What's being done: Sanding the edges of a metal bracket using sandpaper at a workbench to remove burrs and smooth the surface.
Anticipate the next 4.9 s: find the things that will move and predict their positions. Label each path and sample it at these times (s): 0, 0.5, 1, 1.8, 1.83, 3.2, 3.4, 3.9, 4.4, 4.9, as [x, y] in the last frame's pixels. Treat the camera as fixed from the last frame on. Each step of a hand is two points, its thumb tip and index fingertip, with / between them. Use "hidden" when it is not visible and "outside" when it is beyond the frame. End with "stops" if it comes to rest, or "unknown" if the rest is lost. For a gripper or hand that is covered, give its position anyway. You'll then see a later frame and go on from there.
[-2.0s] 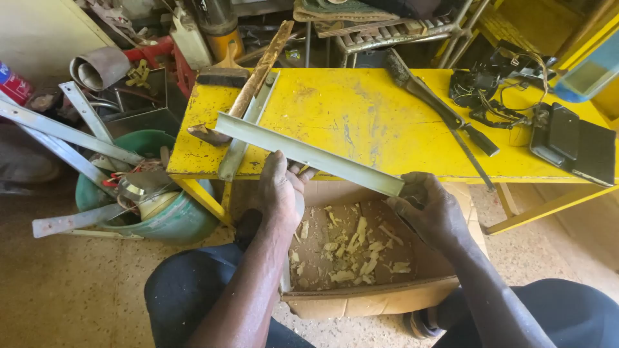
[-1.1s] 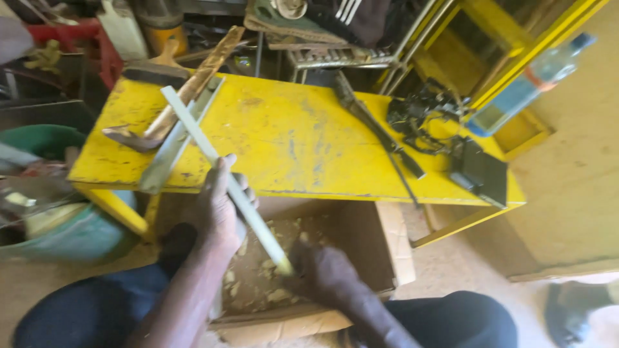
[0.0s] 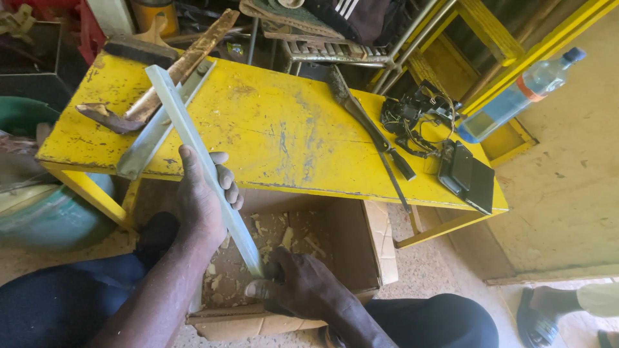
grey metal angle bracket: [207, 172] [193, 172] [271, 209] [227, 173] [225, 171] [207, 158] [211, 155] [204, 152] [198, 153] [185, 147]
dark piece of sandpaper: [271, 269] [279, 255] [322, 224] [332, 123] [328, 116] [312, 107] [312, 90] [310, 134] [281, 146] [255, 181]
left hand: [179, 150]/[224, 159] [202, 143]/[207, 167] [302, 210]/[289, 208] [248, 157]/[245, 164] [246, 156]/[243, 163] [225, 143]/[222, 149] [229, 142]/[224, 145] [224, 139]/[219, 144] [217, 140]/[214, 145] [207, 134]/[205, 140]
right hand: [249, 290]/[278, 274] [271, 264]/[278, 276] [321, 222]/[326, 201] [330, 133]/[332, 126] [326, 126]/[329, 119] [315, 104]/[314, 109] [320, 87]/[318, 87] [319, 133]/[316, 129] [285, 140]/[288, 140] [252, 186]/[261, 172]

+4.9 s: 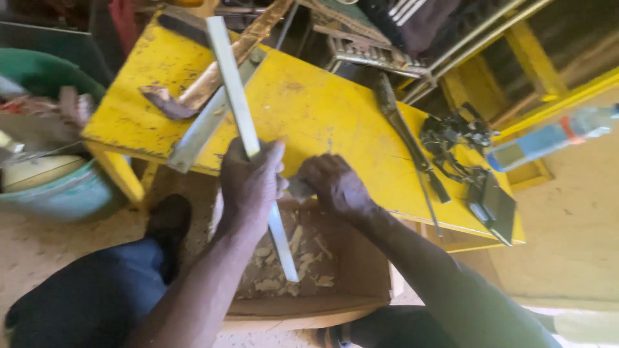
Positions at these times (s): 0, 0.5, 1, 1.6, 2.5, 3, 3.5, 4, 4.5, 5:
grey metal angle bracket: [252, 150] [258, 161] [258, 158] [255, 159] [247, 161] [222, 146] [232, 161] [301, 186] [321, 189] [336, 193]
dark piece of sandpaper: [301, 188] [388, 149] [355, 188] [376, 172] [358, 83] [272, 94] [315, 231] [341, 225] [338, 235] [361, 230]
left hand: [281, 141]/[271, 145] [285, 152]/[276, 155] [285, 146]/[277, 150] [284, 144]/[273, 150] [268, 143]/[262, 153] [246, 128]/[239, 140] [252, 138]/[250, 148] [300, 165]/[305, 171] [331, 178]/[327, 170] [335, 173]/[338, 166]
right hand: [299, 193]/[306, 178] [394, 149]/[395, 146] [369, 189]/[364, 186] [386, 180]/[383, 177] [355, 81]/[355, 84] [275, 89]/[269, 97] [315, 228]/[320, 227] [336, 240]/[321, 234] [326, 250]/[320, 231] [351, 235]/[345, 245]

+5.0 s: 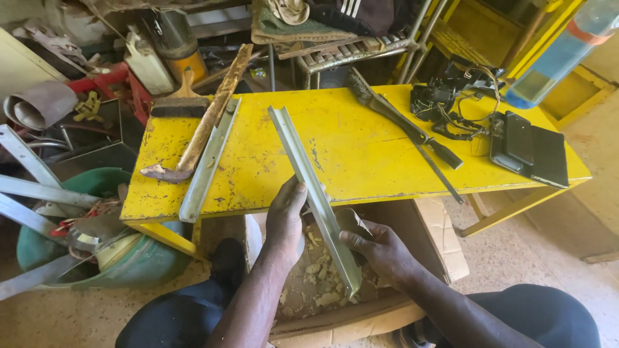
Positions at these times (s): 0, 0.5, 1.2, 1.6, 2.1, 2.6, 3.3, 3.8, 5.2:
grey metal angle bracket: [315, 199] [302, 198] [306, 195] [288, 179] [292, 173] [380, 142] [380, 131] [389, 149] [389, 149]
grey metal angle bracket with round rivet: [210, 159] [210, 159] [210, 159] [210, 159] [210, 159] [218, 150] [264, 146] [322, 201] [317, 207]
dark piece of sandpaper: [353, 225] [351, 224] [361, 220] [355, 226] [356, 220] [399, 174] [397, 165] [419, 173] [365, 222]
left hand: [303, 183]/[312, 174] [299, 180]/[288, 178] [295, 179]/[289, 177] [286, 179]/[278, 179] [296, 182]/[287, 170] [215, 186]/[194, 178] [241, 189]/[241, 179] [259, 215]/[264, 202] [302, 206]/[333, 216]
right hand: [343, 234]/[343, 245] [329, 252]/[338, 237] [325, 249]/[338, 239] [336, 247]/[349, 225] [344, 233]/[348, 204] [389, 189]/[398, 170] [396, 172]/[400, 160] [391, 190]/[399, 175] [365, 217]/[354, 213]

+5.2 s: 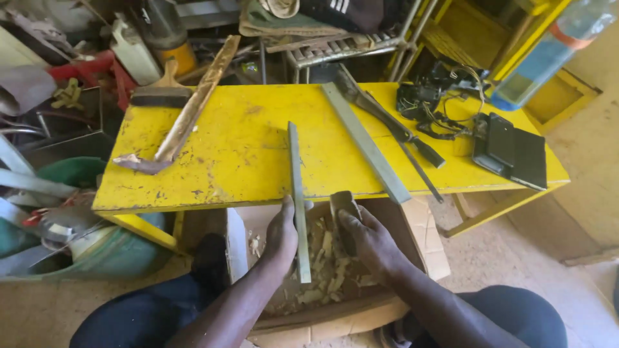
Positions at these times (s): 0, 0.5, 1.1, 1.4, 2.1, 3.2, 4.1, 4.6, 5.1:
grey metal angle bracket with round rivet: [299, 201] [292, 204] [305, 221] [308, 216] [301, 229] [296, 218] [292, 219] [296, 219] [298, 218]
dark piece of sandpaper: [344, 217] [335, 227] [341, 224] [352, 223] [348, 157] [332, 190] [316, 209] [319, 195] [420, 150]
left hand: [283, 200]/[314, 210] [281, 203]/[307, 223] [292, 234]/[317, 264] [300, 230]/[319, 257] [287, 231]/[289, 269] [284, 219]/[291, 259] [280, 227]/[276, 247] [291, 226]/[298, 263] [296, 227]/[298, 249]
right hand: [344, 211]/[334, 208] [323, 223]/[319, 223] [333, 215]/[337, 219] [350, 210]/[350, 207] [353, 143]/[353, 151] [337, 182]/[338, 182] [319, 216]/[313, 212] [343, 195]/[334, 188] [374, 138]/[433, 108]

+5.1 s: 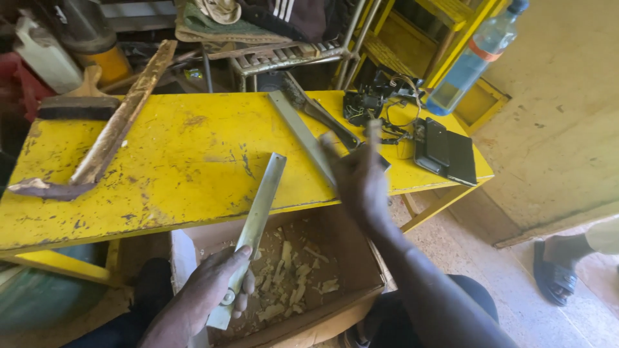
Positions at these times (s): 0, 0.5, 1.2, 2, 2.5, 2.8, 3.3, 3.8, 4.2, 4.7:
dark piece of sandpaper: [368, 159] [378, 144] [313, 179] [278, 199] [260, 214] [265, 221] [244, 251] [279, 195] [240, 247] [277, 191]
left hand: [248, 248]/[252, 271] [241, 243]/[252, 267] [243, 269]/[235, 257] [246, 278]/[236, 263] [236, 277]/[231, 247] [233, 283]/[229, 248] [230, 274]/[228, 258] [224, 271]/[223, 255] [214, 275]/[221, 257] [230, 270]/[224, 259]
right hand: [323, 149]/[376, 118] [377, 151]/[376, 145] [306, 169]/[312, 177] [267, 197]/[288, 201] [254, 213]/[278, 211] [255, 215]/[278, 222] [242, 251]/[266, 250] [271, 181]/[290, 193] [225, 254]/[259, 252] [272, 181]/[285, 194]

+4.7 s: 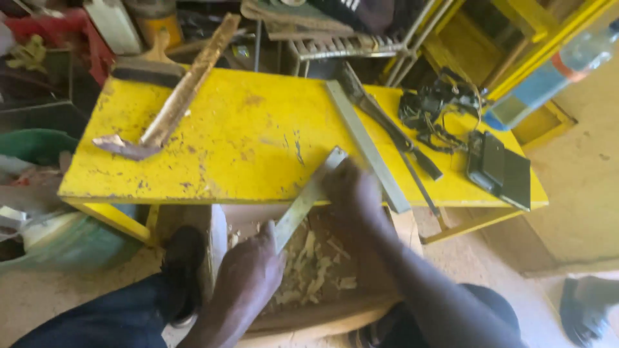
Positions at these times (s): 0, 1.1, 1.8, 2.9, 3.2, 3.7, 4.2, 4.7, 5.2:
grey metal angle bracket with round rivet: [292, 217] [283, 212] [282, 215] [283, 208] [286, 223] [278, 216] [278, 221] [285, 222] [291, 221]
dark piece of sandpaper: [331, 180] [314, 180] [319, 175] [300, 177] [336, 156] [300, 175] [352, 162] [342, 167] [325, 175]
left hand: [274, 250]/[269, 237] [272, 244]/[260, 234] [271, 249]/[260, 231] [261, 242]/[260, 237] [289, 231]/[272, 255] [284, 249]/[283, 242] [274, 241]/[280, 243] [287, 239]/[283, 246] [291, 249]/[277, 251]
right hand: [328, 170]/[337, 184] [304, 189]/[301, 165] [332, 193]/[330, 192] [316, 196]/[305, 178] [350, 176]/[325, 150] [319, 195]/[303, 179] [350, 170]/[354, 151] [344, 169]/[344, 145] [324, 156]/[331, 159]

